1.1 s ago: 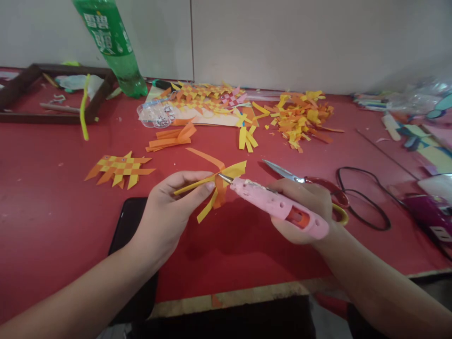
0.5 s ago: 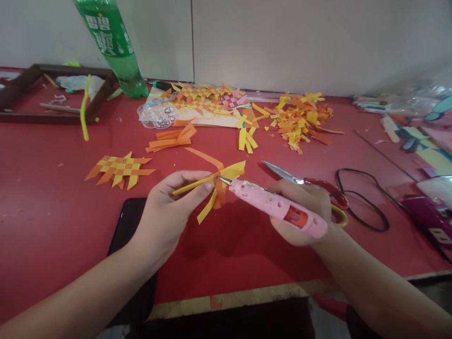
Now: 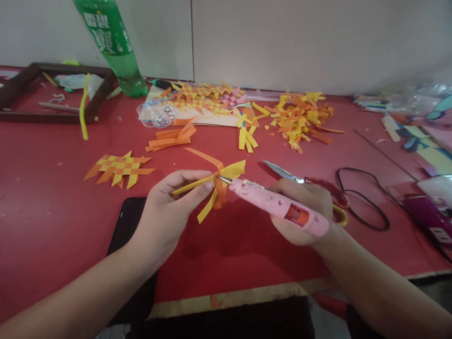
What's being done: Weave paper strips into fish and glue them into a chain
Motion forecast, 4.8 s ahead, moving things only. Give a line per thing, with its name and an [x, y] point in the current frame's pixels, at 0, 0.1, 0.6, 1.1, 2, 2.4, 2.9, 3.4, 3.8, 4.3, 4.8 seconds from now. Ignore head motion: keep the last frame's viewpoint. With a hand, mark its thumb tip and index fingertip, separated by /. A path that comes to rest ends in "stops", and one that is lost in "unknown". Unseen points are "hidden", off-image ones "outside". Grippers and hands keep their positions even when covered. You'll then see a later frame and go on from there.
pink hot glue gun: [272, 202] [272, 203] [283, 203] [273, 206] [273, 207] [261, 182] [252, 189] [239, 174] stops
partly woven yellow and orange paper fish: [218, 179] [218, 179] [212, 171] [214, 173] [211, 173] [210, 171] [221, 183] [231, 192] [233, 195] stops
left hand: [212, 182]/[205, 177] [212, 182]/[205, 177] [207, 175]/[196, 175] [210, 182]/[197, 177] [210, 182]/[196, 178] [207, 180]/[195, 176] [219, 190]/[207, 182] [230, 204]/[218, 195] [235, 207]/[221, 196] [237, 205]/[218, 198] [237, 207]/[217, 187]
right hand: [270, 204]/[273, 204] [271, 202]/[273, 204] [275, 202]/[274, 199] [272, 203]/[272, 205] [272, 203]/[275, 207] [267, 191]/[264, 186] [258, 202]/[259, 186] [247, 203]/[249, 204] [246, 197]/[256, 202] [248, 200]/[257, 203] [247, 200]/[269, 197]

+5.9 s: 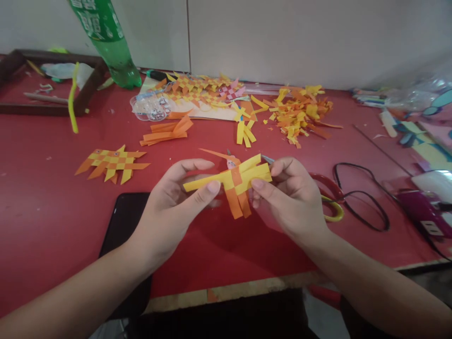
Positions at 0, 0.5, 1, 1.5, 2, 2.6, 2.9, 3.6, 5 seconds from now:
partly woven yellow and orange paper fish: [236, 180] [232, 186] [232, 191] [236, 199] [240, 203] [235, 204] [235, 203] [231, 196] [233, 197]
left hand: [217, 182]/[208, 170] [215, 180]/[209, 179] [218, 183]/[206, 180] [226, 191]/[214, 185] [228, 195]/[217, 185] [229, 196]/[211, 192] [230, 193]/[208, 185] [224, 189]/[201, 188] [231, 201]/[239, 212]
right hand: [252, 181]/[274, 177] [247, 185]/[268, 182] [248, 196]/[262, 188] [242, 201]/[246, 205] [251, 192]/[265, 198] [249, 197]/[262, 199] [251, 195]/[270, 190] [246, 191]/[258, 176] [245, 215]/[243, 223]

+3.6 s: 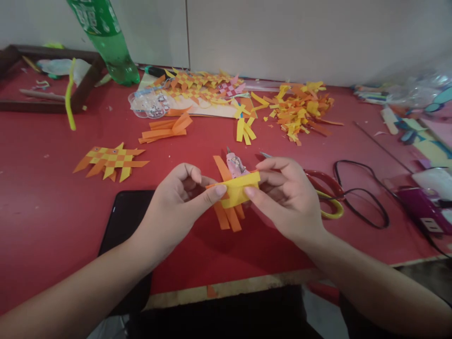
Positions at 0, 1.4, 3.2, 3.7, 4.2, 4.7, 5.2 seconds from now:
pink hot glue gun: [238, 168] [238, 168] hidden [270, 200] [274, 200] [277, 201] [278, 199]
partly woven yellow and orange paper fish: [232, 193] [234, 194] [214, 173] [216, 177] [217, 177] [217, 176] [214, 174]
left hand: [225, 186]/[201, 185] [232, 199]/[240, 210] [212, 177]/[202, 171] [214, 182]/[210, 181] [212, 185]/[211, 184] [211, 184]/[209, 181] [208, 182]/[203, 171]
right hand: [247, 188]/[259, 173] [246, 212]/[243, 220] unknown

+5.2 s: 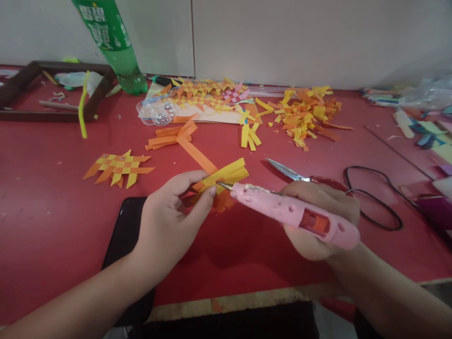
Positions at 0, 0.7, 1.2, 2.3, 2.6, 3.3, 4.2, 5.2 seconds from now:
pink hot glue gun: [285, 209] [283, 209] [284, 208] [241, 184] stops
partly woven yellow and orange paper fish: [218, 182] [215, 180] [213, 178] [248, 240] [244, 228] [238, 208] [244, 207] [243, 209]
left hand: [212, 190]/[208, 179] [210, 184]/[208, 178] [211, 182]/[206, 174] [245, 233]/[257, 236] [242, 218]/[248, 220] [236, 201]/[238, 200] [231, 215]/[233, 229] [242, 208]/[250, 191]
right hand: [286, 205]/[285, 210] [287, 205]/[287, 209] [287, 203]/[288, 209] [253, 215]/[249, 196] [258, 214]/[251, 217] [267, 227]/[251, 227] [269, 209]/[263, 191] [260, 208]/[252, 208]

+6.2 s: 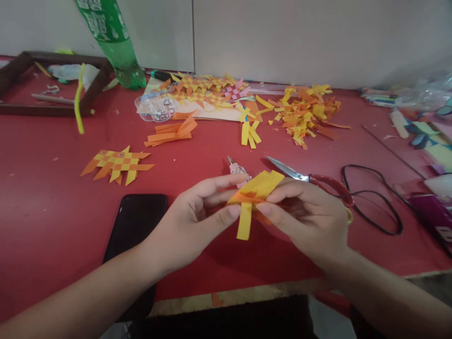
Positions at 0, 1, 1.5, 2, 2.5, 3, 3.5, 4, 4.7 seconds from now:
pink hot glue gun: [239, 171] [239, 171] [239, 171] [239, 171] [239, 171] [239, 171] [262, 183] [288, 200] [276, 207]
partly woven yellow and orange paper fish: [249, 198] [249, 203] [248, 202] [243, 206] [240, 201] [228, 185] [217, 169] [213, 176] [217, 181]
left hand: [244, 207]/[249, 180] [242, 199]/[246, 196] [240, 197]/[242, 199] [242, 205]/[244, 206] [237, 197]/[232, 210] [220, 182]/[221, 186] [211, 178]/[204, 170] [207, 175]/[202, 170] [211, 182]/[207, 174]
right hand: [259, 204]/[268, 205] [262, 203]/[272, 210] [259, 202]/[272, 210] [255, 207]/[272, 208] [263, 196]/[276, 191] [284, 168]/[286, 163] [275, 186]/[262, 170] [267, 206]/[267, 191] [271, 204]/[275, 207]

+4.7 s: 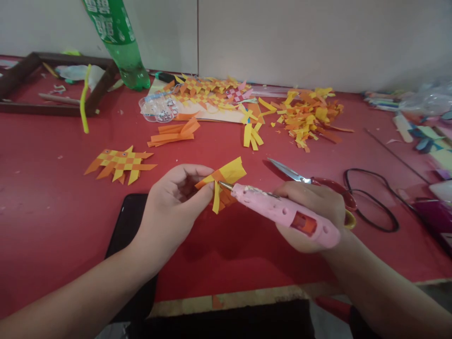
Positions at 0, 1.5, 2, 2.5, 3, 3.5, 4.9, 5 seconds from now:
pink hot glue gun: [278, 209] [283, 209] [281, 206] [277, 176] [257, 186] stops
partly woven yellow and orange paper fish: [220, 182] [222, 183] [219, 181] [218, 179] [236, 192] [247, 210] [242, 214] [241, 214]
left hand: [213, 182]/[209, 175] [214, 184]/[213, 177] [211, 181]/[210, 175] [208, 177]/[204, 174] [226, 194]/[221, 190] [241, 214]/[233, 207] [250, 216]/[238, 197] [249, 215]/[235, 198]
right hand: [273, 206]/[277, 209] [283, 207]/[292, 214] [280, 206]/[275, 203] [281, 190]/[277, 175] [261, 208]/[268, 195] [261, 204]/[260, 207] [257, 206]/[274, 203] [255, 209]/[271, 204]

